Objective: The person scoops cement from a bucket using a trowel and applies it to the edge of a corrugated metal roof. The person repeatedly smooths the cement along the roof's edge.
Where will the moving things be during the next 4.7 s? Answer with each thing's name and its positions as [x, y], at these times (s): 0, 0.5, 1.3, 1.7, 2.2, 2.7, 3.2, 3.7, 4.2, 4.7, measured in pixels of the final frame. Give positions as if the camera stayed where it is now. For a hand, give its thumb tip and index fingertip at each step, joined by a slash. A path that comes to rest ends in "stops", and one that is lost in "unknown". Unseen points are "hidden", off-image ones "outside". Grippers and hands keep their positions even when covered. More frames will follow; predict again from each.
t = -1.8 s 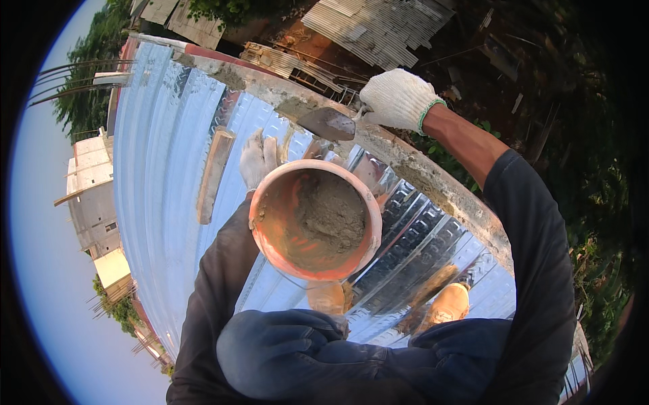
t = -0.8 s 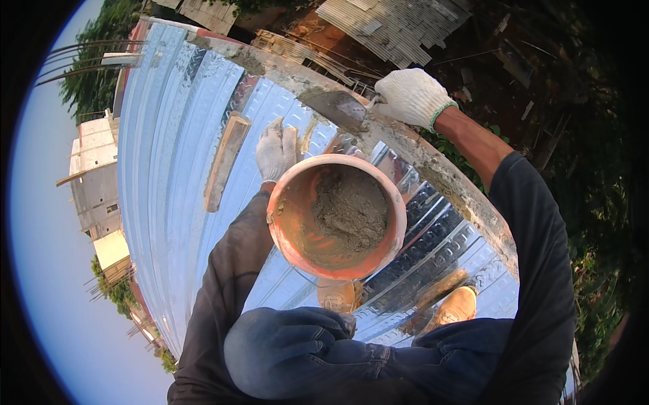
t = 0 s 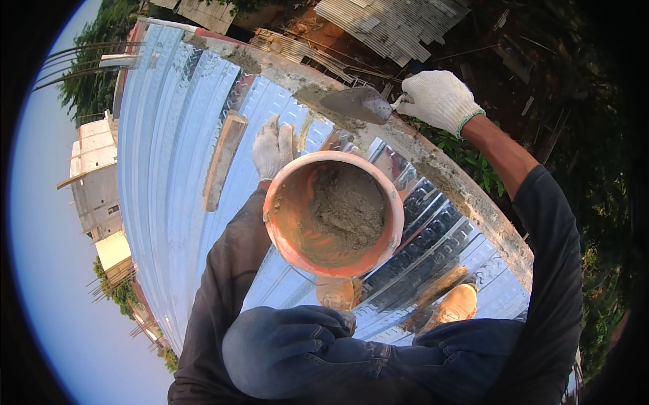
orange cement bucket: [334, 214] [334, 214] [334, 214] [334, 214] [334, 214] [334, 214] [334, 214] [322, 209] [331, 213] [439, 283]
metal trowel with wooden handle: [370, 105] [375, 128] [345, 121] [359, 137] [409, 142] [555, 186] [574, 263] [485, 230] [502, 247] [522, 257]
left hand: [290, 131]/[277, 117] [288, 126]/[277, 116] [287, 128]/[275, 117] [284, 126]/[273, 116] [290, 127]/[275, 114] [277, 118]/[268, 107] [210, 171]/[235, 152] [265, 219]/[264, 202] [282, 229]/[262, 201] [348, 268]/[340, 198]
right hand: [405, 107]/[417, 99] [414, 123]/[424, 112] [378, 111]/[374, 100] [398, 135]/[400, 124] [449, 162]/[465, 154] [546, 249]/[558, 231] [541, 290]/[544, 290] [487, 267]/[495, 260] [502, 284]/[509, 269] [508, 307]/[516, 291]

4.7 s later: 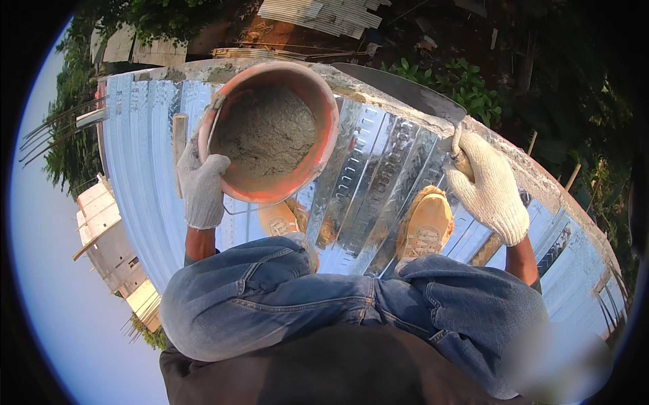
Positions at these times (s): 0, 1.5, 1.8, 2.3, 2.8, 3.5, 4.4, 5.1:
orange cement bucket: [269, 132] [302, 135] [310, 134] [310, 137] [333, 143] [314, 130] [320, 133] [320, 133]
metal trowel with wooden handle: [426, 103] [460, 148] [491, 152] [501, 163] [387, 144] [365, 189] [480, 157] [512, 165]
left hand: [224, 162]/[211, 117] [249, 123]/[242, 91] [252, 124]/[242, 93] [260, 126]/[251, 96] [308, 138]/[299, 107] [273, 121]/[257, 92] [263, 119]/[253, 89] [272, 115]/[264, 87]
right hand: [446, 170]/[451, 150] [483, 196]/[489, 200] [503, 191]/[514, 188] [519, 203]/[525, 193] [419, 185]/[426, 172] [402, 227]/[418, 219] [504, 199]/[503, 178] [532, 207]/[538, 194]

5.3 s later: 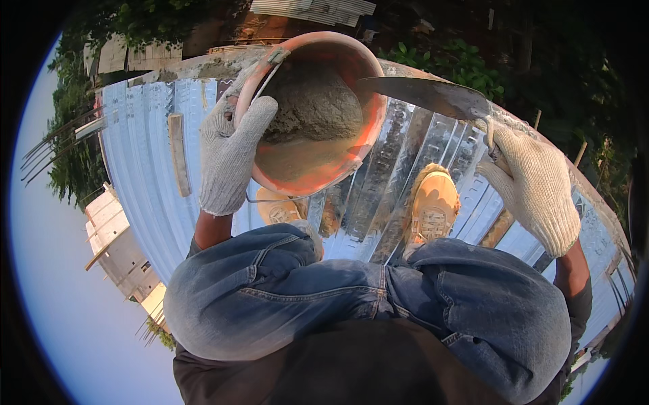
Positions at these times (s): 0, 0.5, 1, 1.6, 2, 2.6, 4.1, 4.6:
metal trowel with wooden handle: [452, 101] [325, 134] [376, 151] [491, 138] [504, 137] [502, 117] [510, 123] [513, 152]
left hand: [268, 102]/[259, 82] [271, 100]/[260, 76] [244, 98]/[239, 75] [243, 92]/[237, 73] [246, 95]/[239, 73] [257, 93]/[250, 66] [256, 92]/[250, 71] [255, 96]/[246, 71]
right hand: [485, 170]/[494, 148] [357, 168]/[368, 157] [416, 194]/[429, 180] [512, 180]/[510, 153] [535, 181]/[530, 161] [524, 179]/[532, 165] [521, 174]/[532, 169] [534, 197]/[533, 174]

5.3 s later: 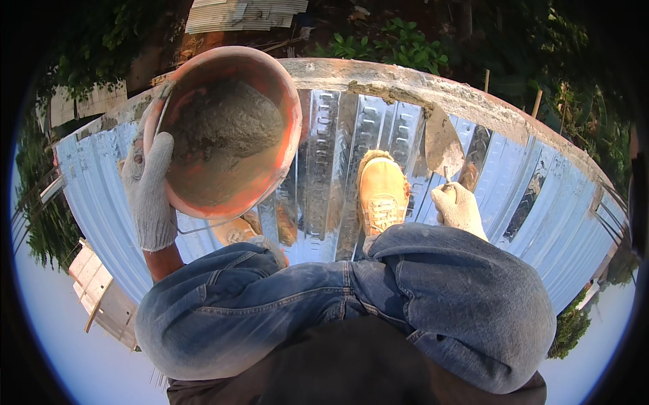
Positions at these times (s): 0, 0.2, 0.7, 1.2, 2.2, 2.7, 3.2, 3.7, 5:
metal trowel with wooden handle: [444, 150] [449, 136] [437, 105] [453, 109] [415, 84] [409, 87] [418, 73] [433, 94] [419, 86]
right hand: [437, 191]/[440, 201] [442, 184]/[447, 189] [475, 145]/[477, 136] [486, 150]/[484, 137] [456, 90]/[462, 85] [435, 81]/[450, 75] [462, 77]/[463, 55] [471, 89]/[466, 79] [458, 88]/[463, 84]

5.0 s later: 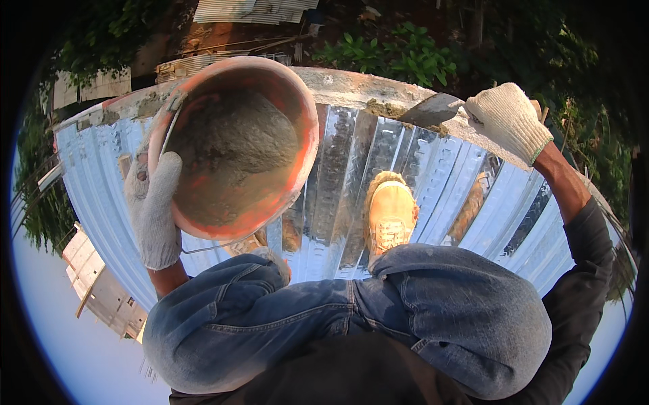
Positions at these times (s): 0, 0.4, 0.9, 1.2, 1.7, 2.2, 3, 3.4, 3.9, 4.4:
metal trowel with wooden handle: [438, 108] [433, 100] [429, 91] [483, 100] [486, 127] [460, 113] [444, 109] [435, 98] [435, 103] [454, 109]
right hand: [477, 115]/[482, 112] [477, 118]/[484, 114] [468, 112]/[480, 111] [511, 129]/[522, 125] [512, 161]/[521, 156] [505, 126]/[500, 113] [494, 114]/[484, 97] [485, 103]/[479, 85] [481, 121]/[479, 104] [492, 129]/[498, 118]

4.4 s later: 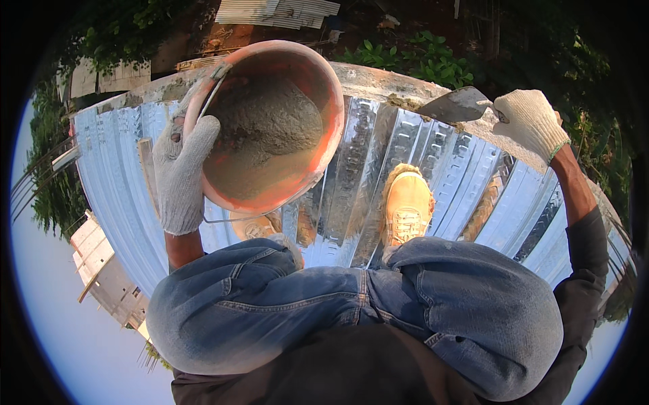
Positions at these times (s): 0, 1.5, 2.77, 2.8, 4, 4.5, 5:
metal trowel with wooden handle: [463, 104] [291, 144] [294, 154] [293, 153] [458, 130] [475, 109] [483, 132]
left hand: [206, 118]/[200, 89] [211, 119]/[205, 88] [213, 114]/[205, 82] [211, 114]/[204, 82] [200, 114]/[196, 85] [210, 121]/[207, 92] [217, 123]/[221, 114]
right hand: [501, 123]/[506, 113] [334, 171]/[334, 161] [336, 170]/[344, 158] [340, 169]/[350, 159] [485, 163]/[482, 147] [507, 156]/[508, 147] [517, 178]/[521, 170]

